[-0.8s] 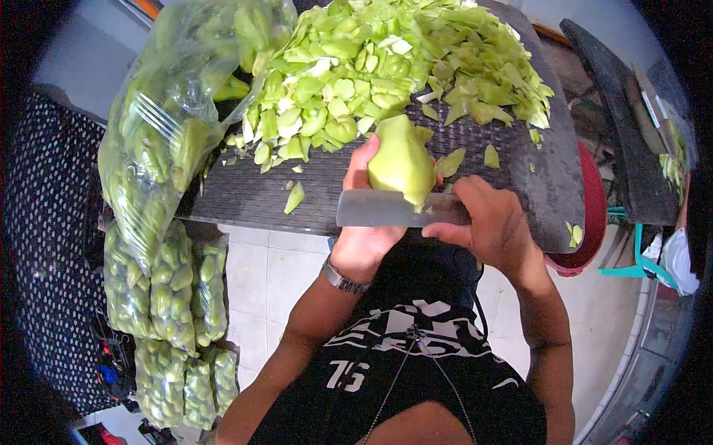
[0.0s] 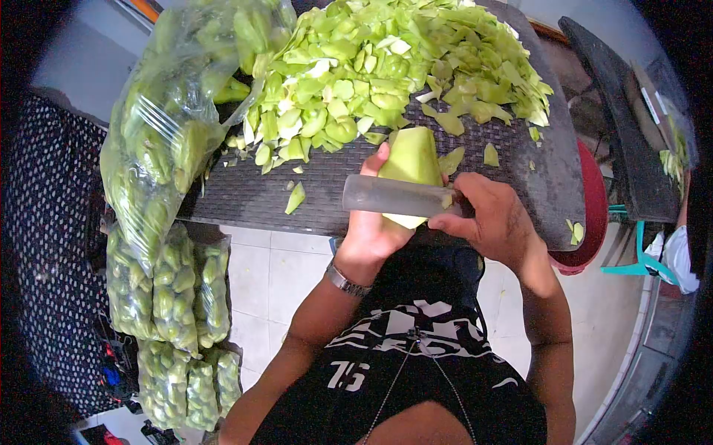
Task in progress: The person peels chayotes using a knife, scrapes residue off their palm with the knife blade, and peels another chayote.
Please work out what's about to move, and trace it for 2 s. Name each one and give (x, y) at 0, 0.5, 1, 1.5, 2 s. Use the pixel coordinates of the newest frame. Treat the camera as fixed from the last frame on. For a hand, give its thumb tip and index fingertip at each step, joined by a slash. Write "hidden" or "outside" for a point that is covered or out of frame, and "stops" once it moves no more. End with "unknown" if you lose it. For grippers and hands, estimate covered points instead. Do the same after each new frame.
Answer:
wide-bladed kitchen knife: (419, 199) (454, 139) (514, 168) (410, 209) (433, 190)
left hand: (377, 145)/(424, 147) (370, 149)/(422, 148) (364, 153)/(420, 151) (374, 156)/(414, 147) (371, 156)/(408, 146)
right hand: (434, 225)/(461, 197) (466, 174)/(489, 173) (496, 135)/(510, 177) (418, 244)/(448, 209) (444, 214)/(472, 195)

